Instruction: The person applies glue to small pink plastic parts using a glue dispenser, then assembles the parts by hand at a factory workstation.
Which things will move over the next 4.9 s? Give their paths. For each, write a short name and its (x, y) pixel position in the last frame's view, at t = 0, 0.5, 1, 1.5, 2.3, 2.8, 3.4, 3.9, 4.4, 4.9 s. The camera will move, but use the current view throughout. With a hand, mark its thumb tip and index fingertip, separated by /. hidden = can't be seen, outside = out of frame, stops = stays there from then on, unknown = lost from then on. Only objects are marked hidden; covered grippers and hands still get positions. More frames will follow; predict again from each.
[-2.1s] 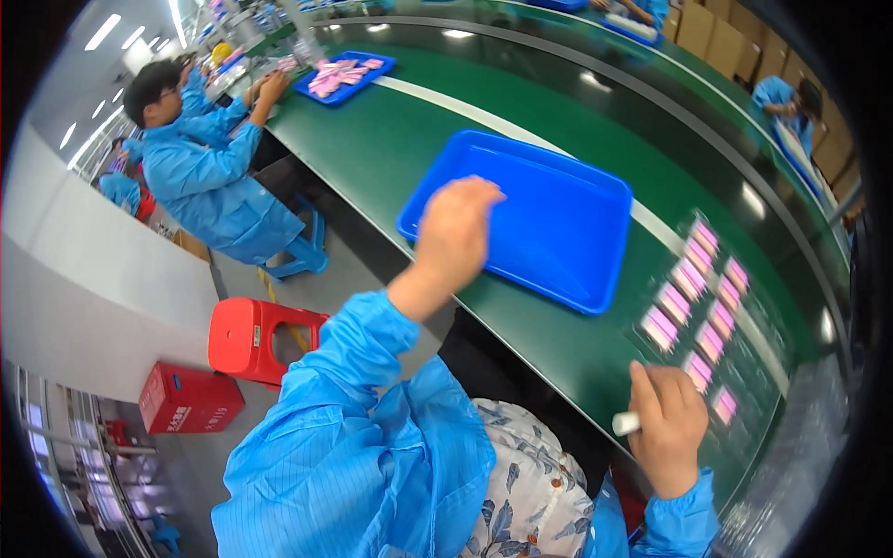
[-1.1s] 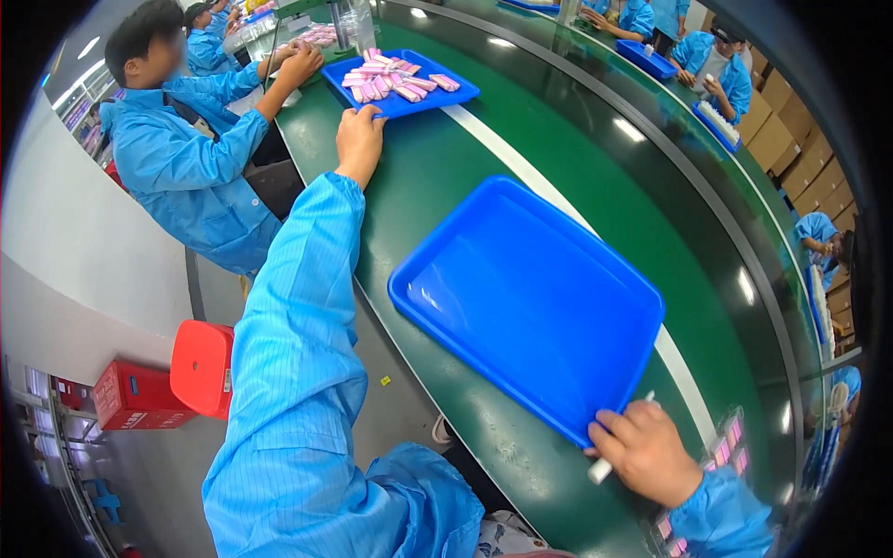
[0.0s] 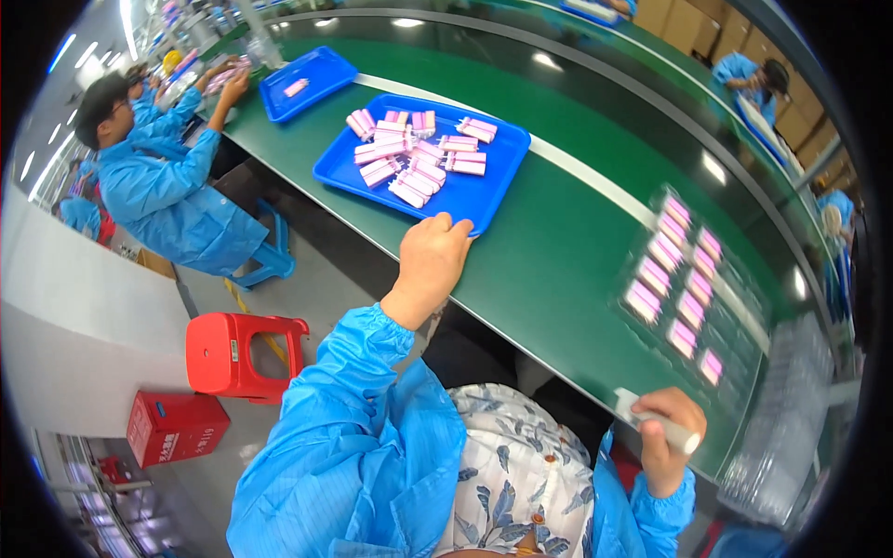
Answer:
white glue dispenser: (659, 423) (705, 408) (717, 403) (704, 404) (695, 419) (685, 412) (679, 416) (710, 446) (706, 443) (681, 411)
blue plastic tray with a pile of pink parts: (421, 162) (482, 191) stops
pink and cream plastic part: (465, 163) (560, 262) (639, 366) (637, 379) (639, 381) (641, 381) (643, 381) (702, 361) (719, 341) (719, 341)
pink and cream plastic part: (421, 176) (464, 190) (506, 207) stops
pink and cream plastic part: (410, 191) (448, 208) (485, 225) stops
pink and cream plastic part: (458, 144) (492, 157) (521, 169) stops
pink and cream plastic part: (477, 130) (538, 154) stops
pink and cream plastic part: (378, 172) (446, 202) stops
left hand: (469, 240)/(467, 229) (535, 192)/(533, 190) (633, 375)/(649, 358) (631, 378)/(650, 365) (629, 388)/(643, 369) (628, 389)/(643, 371) (629, 394)/(640, 377) (694, 371)/(713, 354) (658, 317)/(669, 303) (494, 204)/(509, 194)
right hand: (634, 423)/(647, 404) (699, 407)/(708, 396) (710, 404)/(724, 390) (688, 403)/(706, 391) (675, 419)/(696, 406) (662, 404)/(684, 394) (653, 408)/(678, 400) (699, 444)/(716, 435) (711, 450)/(714, 437) (677, 416)/(688, 400)

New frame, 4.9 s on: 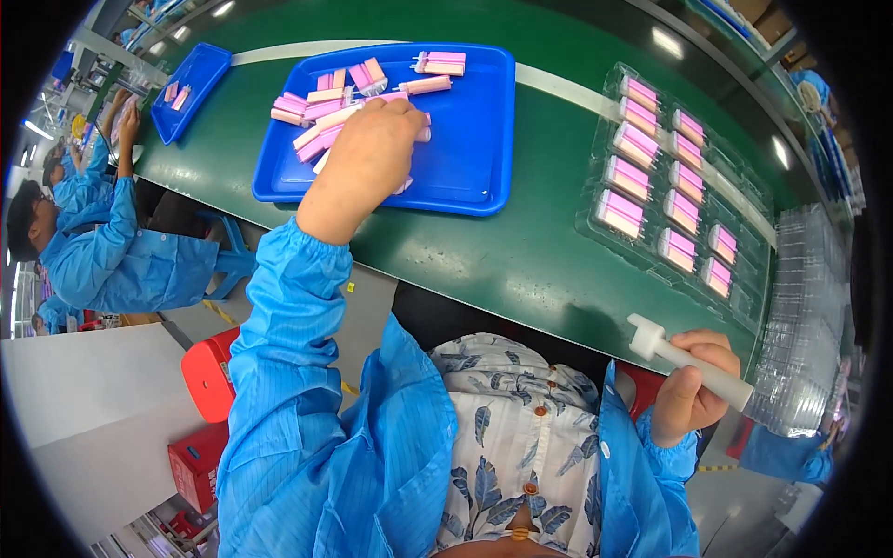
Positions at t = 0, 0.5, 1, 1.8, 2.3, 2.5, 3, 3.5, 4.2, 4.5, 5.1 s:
white glue dispenser: (691, 363) (709, 355) (699, 351) (686, 363) (678, 380) (674, 377) (709, 391) (726, 393) (684, 366) (688, 349) (684, 349)
pink and cream plastic part: (416, 133) (618, 299) (618, 308) (627, 314) (627, 312) (627, 312) (644, 301) (731, 220) stops
pink and cream plastic part: (395, 170) (395, 170) (395, 170) (395, 170) (395, 170) (395, 170) (395, 170) (395, 170) (479, 174) (604, 284) (606, 294)
left hand: (406, 138)/(421, 121) (603, 314)/(625, 295) (601, 318)/(625, 298) (611, 328)/(626, 306) (606, 332)/(625, 311) (608, 337)/(618, 315) (631, 321)/(654, 288) (712, 236)/(720, 225) (466, 196)/(475, 173) (588, 298)/(606, 276) (587, 308)/(604, 284)
right hand: (687, 373)/(699, 346) (705, 357)/(718, 334) (671, 352)/(692, 332) (657, 358)/(680, 344) (646, 378)/(678, 359) (635, 373)/(670, 356) (678, 388)/(708, 371) (722, 394)/(731, 380) (677, 374)/(695, 347) (673, 351)/(693, 328) (659, 352)/(684, 329)

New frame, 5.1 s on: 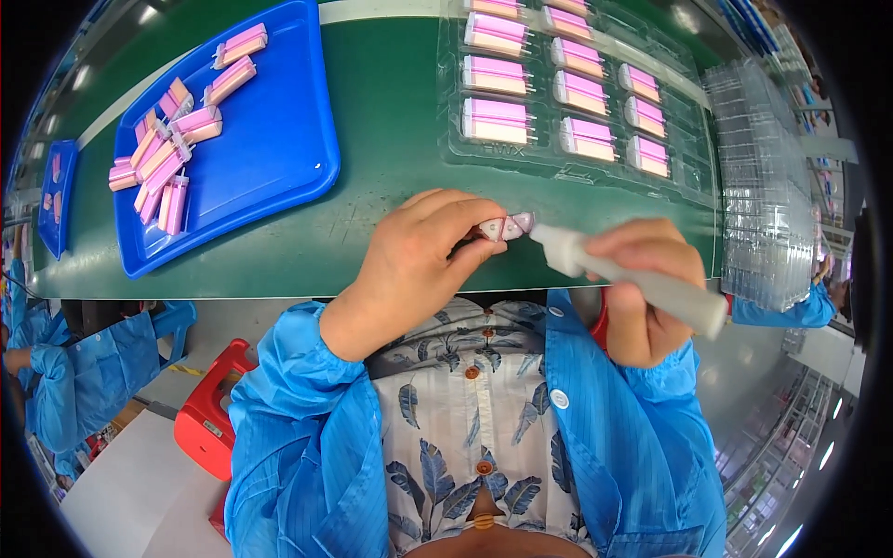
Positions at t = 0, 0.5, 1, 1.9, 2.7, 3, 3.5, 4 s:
white glue dispenser: (629, 278) (603, 278) (599, 321) (675, 295) (660, 292) (580, 319) (670, 269) (631, 256)
pink and cream plastic part: (505, 226) (509, 227) (507, 226) (608, 121) (643, 51) stops
pink and cream plastic part: (230, 80) (230, 80) (230, 80) (230, 80) (206, 81) (197, 81) (538, 206) (532, 216)
left hand: (491, 246)/(500, 213) (498, 249)/(504, 217) (492, 254)/(499, 225) (583, 142)/(604, 109) (310, 71)/(311, 61) (218, 79)/(218, 72) (511, 224)/(523, 193) (511, 236)/(523, 205)
right hand: (595, 289)/(622, 251) (553, 284)/(586, 254) (538, 334)/(591, 289) (632, 298)/(669, 271) (633, 297)/(652, 272) (536, 327)/(574, 298) (656, 272)/(668, 246) (590, 265)/(612, 236)

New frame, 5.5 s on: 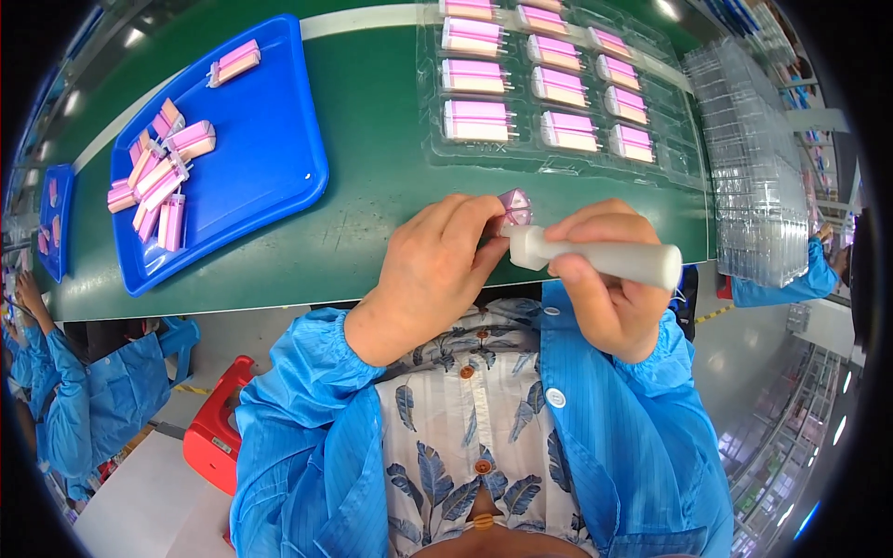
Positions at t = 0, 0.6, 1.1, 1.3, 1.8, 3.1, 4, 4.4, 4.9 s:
white glue dispenser: (593, 257) (669, 279) (645, 261) (615, 278) (642, 243) (597, 265) (559, 296) (654, 273) (533, 243)
pink and cream plastic part: (513, 212) (624, 19) (598, 18) stops
pink and cream plastic part: (234, 63) (234, 63) (234, 63) (224, 67) (487, 203) (496, 216) (493, 220) (479, 216) (491, 222)
left hand: (499, 241)/(497, 214) (620, 22)/(615, 10) (323, 37)/(328, 26) (235, 77)/(234, 76) (471, 222)/(479, 191) (481, 240)/(487, 209) (481, 253)/(485, 224) (471, 225)/(474, 189) (460, 199)/(484, 189)
right hand: (549, 259)/(570, 231) (646, 280)/(664, 263) (636, 268)/(643, 243) (594, 283)/(610, 259) (625, 246)/(633, 217) (551, 275)/(577, 239) (487, 308)/(530, 261) (644, 273)/(645, 247) (536, 260)/(505, 232)

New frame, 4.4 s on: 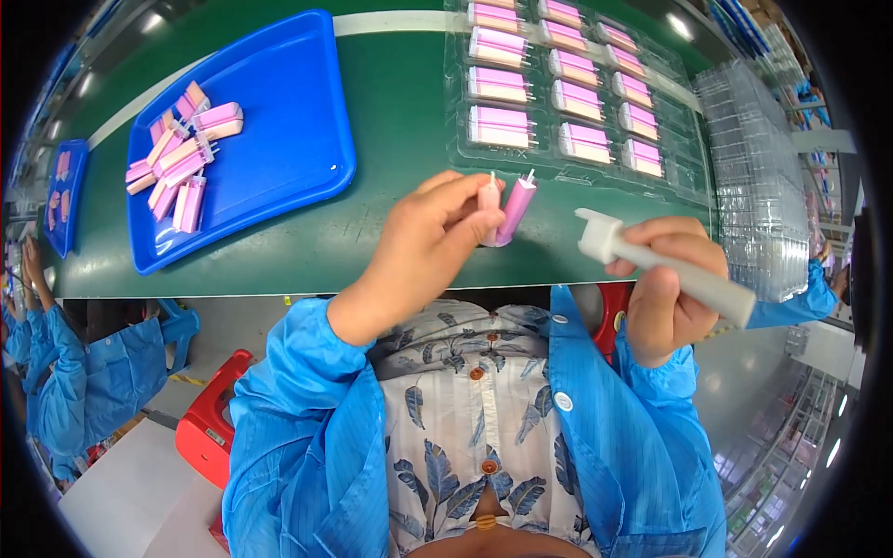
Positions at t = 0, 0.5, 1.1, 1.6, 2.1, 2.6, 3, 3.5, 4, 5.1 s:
white glue dispenser: (666, 268) (551, 241) (606, 243) (601, 212) (619, 298) (636, 227) (630, 240) (631, 217) (620, 262) (628, 262)
pink and cream plastic part: (218, 121) (218, 121) (218, 121) (218, 121) (235, 108) (517, 208) (515, 213) (516, 220) (527, 222) (523, 213)
left hand: (494, 220)/(498, 187) (486, 194)/(507, 188) unknown
right hand: (657, 268)/(657, 244) (553, 259)/(527, 227) (586, 241)/(598, 224) (580, 224)/(591, 191) (587, 311)/(615, 277) (616, 232)/(623, 206) (591, 242)/(606, 219) (607, 225)/(613, 203) (584, 269)/(606, 240) (603, 269)/(620, 238)

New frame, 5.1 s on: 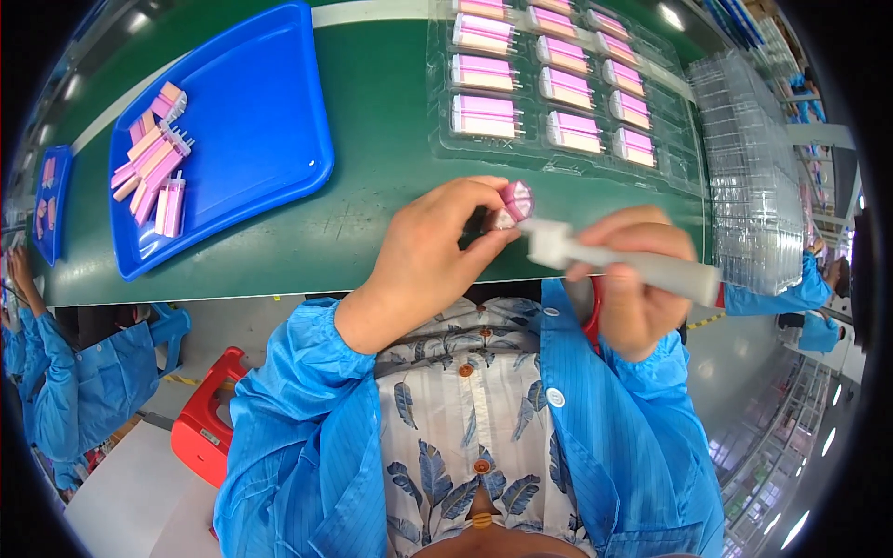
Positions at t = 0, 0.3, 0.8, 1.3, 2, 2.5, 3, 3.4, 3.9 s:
white glue dispenser: (622, 262) (672, 264) (690, 294) (671, 280) (617, 263) (625, 264) (618, 240) (617, 274) (606, 309)
pink and cream plastic part: (512, 205) (500, 179) (680, 155) (682, 169) stops
pink and cream plastic part: (170, 208) (170, 208) (170, 208) (170, 208) (300, 189) (518, 214) (510, 213) (522, 219) (521, 220)
left hand: (498, 229)/(498, 204) (503, 162)/(514, 159) (698, 168)/(697, 157) (373, 167)/(373, 151) (317, 206)/(309, 161) (506, 227)/(514, 199) (502, 236)/(502, 199) (506, 242)/(511, 211) (498, 247)/(506, 219)
right hand: (596, 269)/(614, 237) (675, 267)/(677, 246) (673, 290)/(687, 277) (676, 287)/(677, 260) (606, 266)/(613, 232) (598, 264)/(617, 245) (583, 238)/(600, 219) (571, 276)/(604, 249) (543, 339)/(600, 282)

